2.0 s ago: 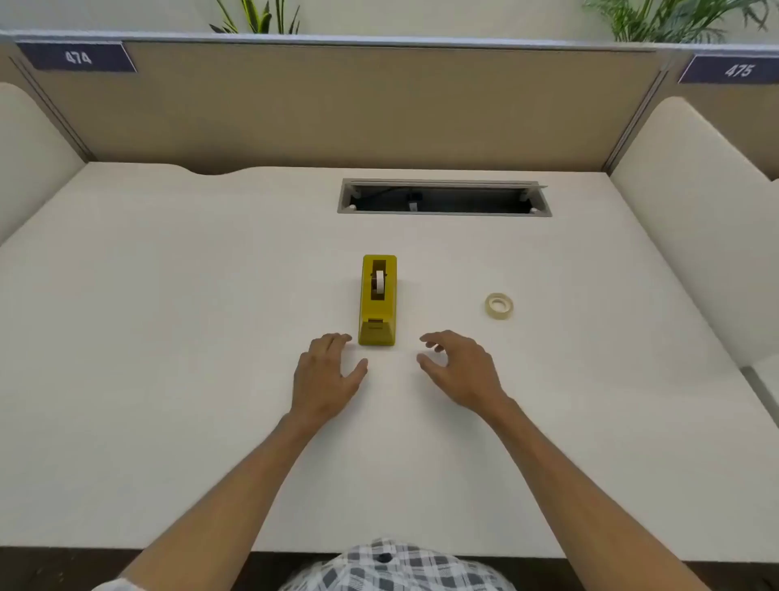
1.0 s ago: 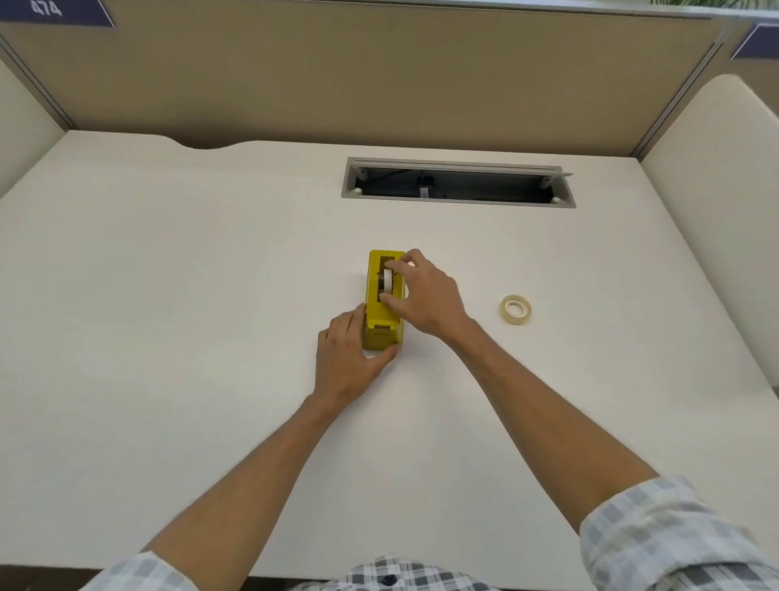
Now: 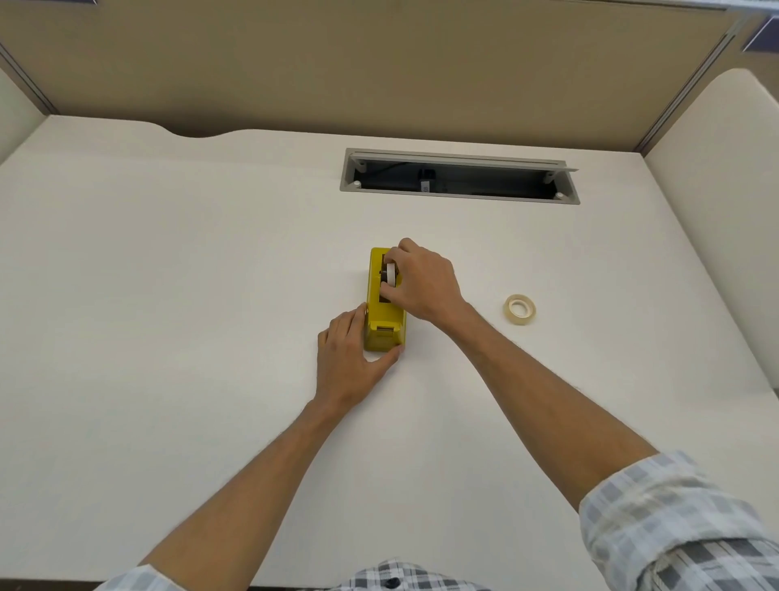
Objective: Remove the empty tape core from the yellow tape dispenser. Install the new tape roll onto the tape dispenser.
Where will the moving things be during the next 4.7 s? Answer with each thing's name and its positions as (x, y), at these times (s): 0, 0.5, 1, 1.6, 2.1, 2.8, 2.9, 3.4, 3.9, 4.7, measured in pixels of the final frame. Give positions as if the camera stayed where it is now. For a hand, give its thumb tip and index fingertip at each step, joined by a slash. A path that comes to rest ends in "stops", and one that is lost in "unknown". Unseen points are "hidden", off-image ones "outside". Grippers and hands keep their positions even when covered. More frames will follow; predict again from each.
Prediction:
empty white tape core: (391, 274) (392, 274) (391, 274) (391, 273) (391, 296) (406, 326) (407, 327) (416, 337) (450, 356) (482, 391)
black dispenser spindle: (385, 275) (386, 275) (385, 275) (385, 273) (383, 294) (396, 319) (397, 320) (401, 328) (399, 342) (405, 351)
left hand: (402, 345)/(368, 307) (401, 344)/(369, 307) (400, 344)/(367, 307) (393, 353)/(366, 306) (369, 324)/(369, 305) (392, 325)/(401, 314) (392, 328)/(401, 316) (391, 331)/(404, 321) (394, 344)/(402, 337) (403, 356)/(409, 348)
right hand: (378, 283)/(388, 263) (379, 284)/(388, 263) (378, 284)/(387, 264) (378, 282)/(389, 261) (378, 308)/(384, 281) (397, 338)/(396, 303) (399, 344)/(400, 308) (412, 350)/(413, 313) (444, 368)/(453, 336) (468, 401)/(480, 371)

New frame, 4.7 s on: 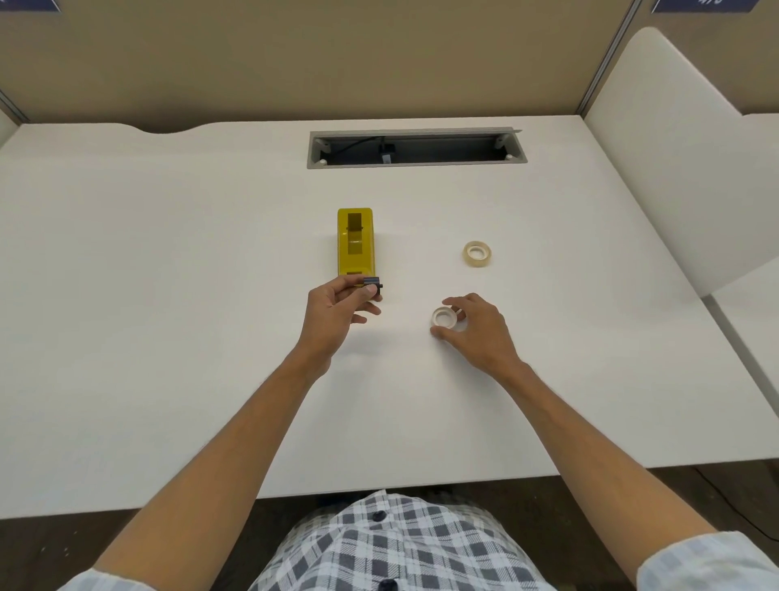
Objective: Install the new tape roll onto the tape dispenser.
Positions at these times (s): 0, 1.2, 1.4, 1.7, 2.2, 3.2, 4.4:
black dispenser spindle: (371, 285) (372, 262) (373, 260) (378, 255) (388, 256) (395, 253) (374, 235)
yellowish tape roll: (477, 253) (473, 252) (473, 248) (448, 239) (409, 257) (403, 257) (381, 237)
left hand: (368, 286)/(373, 279) (369, 267)/(375, 255) (365, 266)/(374, 253) (370, 261)/(376, 251) (382, 260)/(385, 252) (394, 266)/(397, 246) (374, 248)/(373, 234)
right hand: (434, 331)/(444, 306) (472, 261)/(476, 239) (460, 254)/(473, 236) (445, 235)/(445, 232) (411, 261)/(406, 245) (404, 270)/(399, 239) (391, 238)/(383, 228)

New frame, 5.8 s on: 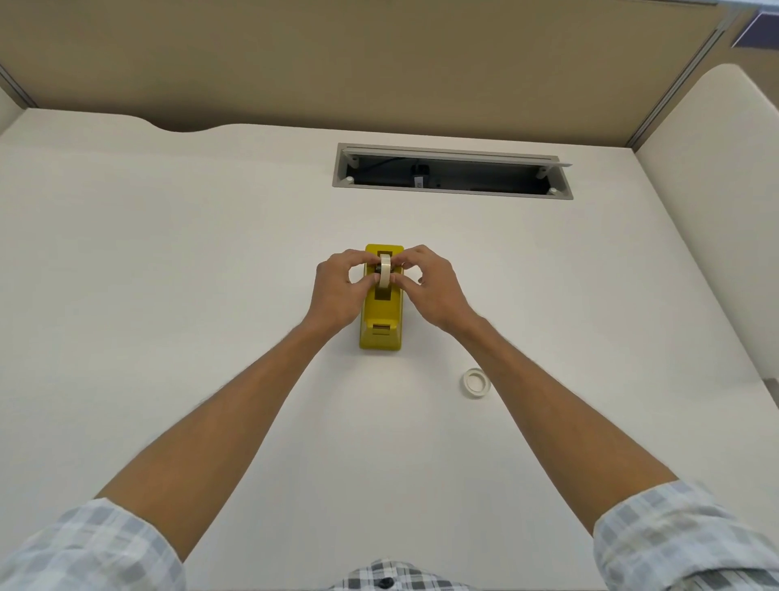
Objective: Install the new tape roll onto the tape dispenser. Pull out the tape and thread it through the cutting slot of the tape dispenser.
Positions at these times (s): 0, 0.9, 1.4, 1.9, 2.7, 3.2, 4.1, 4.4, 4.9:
empty white tape core: (475, 383) (475, 383) (475, 383) (475, 383) (475, 383) (475, 383) (494, 347) (495, 319) (494, 317)
left hand: (377, 273)/(378, 257) (376, 275)/(373, 257) (369, 288)/(365, 258) (379, 292)/(373, 261) (380, 290)/(372, 264) (367, 321)/(363, 299) (353, 360)/(354, 329) (353, 360)/(354, 331) (351, 344)/(352, 328)
right hand: (393, 274)/(390, 263) (391, 274)/(394, 260) (397, 278)/(403, 261) (403, 280)/(410, 249) (386, 292)/(398, 257) (410, 316)/(416, 286) (486, 359)/(491, 334) (490, 331)/(493, 310) (465, 315)/(466, 299)

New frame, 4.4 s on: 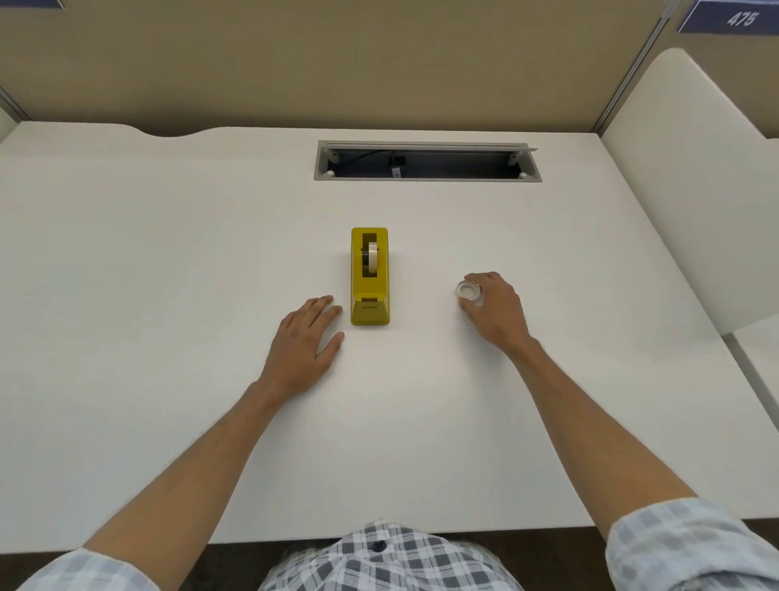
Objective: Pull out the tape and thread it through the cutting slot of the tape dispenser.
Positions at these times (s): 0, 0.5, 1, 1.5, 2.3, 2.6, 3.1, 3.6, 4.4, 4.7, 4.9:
left hand: (336, 334)/(336, 309) (334, 320)/(335, 306) (340, 278)/(340, 275) (370, 262)/(367, 234) (374, 258)/(368, 235) stops
right hand: (464, 302)/(467, 284) (439, 286)/(440, 273) (382, 261)/(384, 255) (375, 261)/(374, 260) (376, 250)/(375, 259) (374, 247)/(374, 256) (374, 247)/(374, 256) (375, 258)/(373, 255) (375, 253)/(373, 250) stops

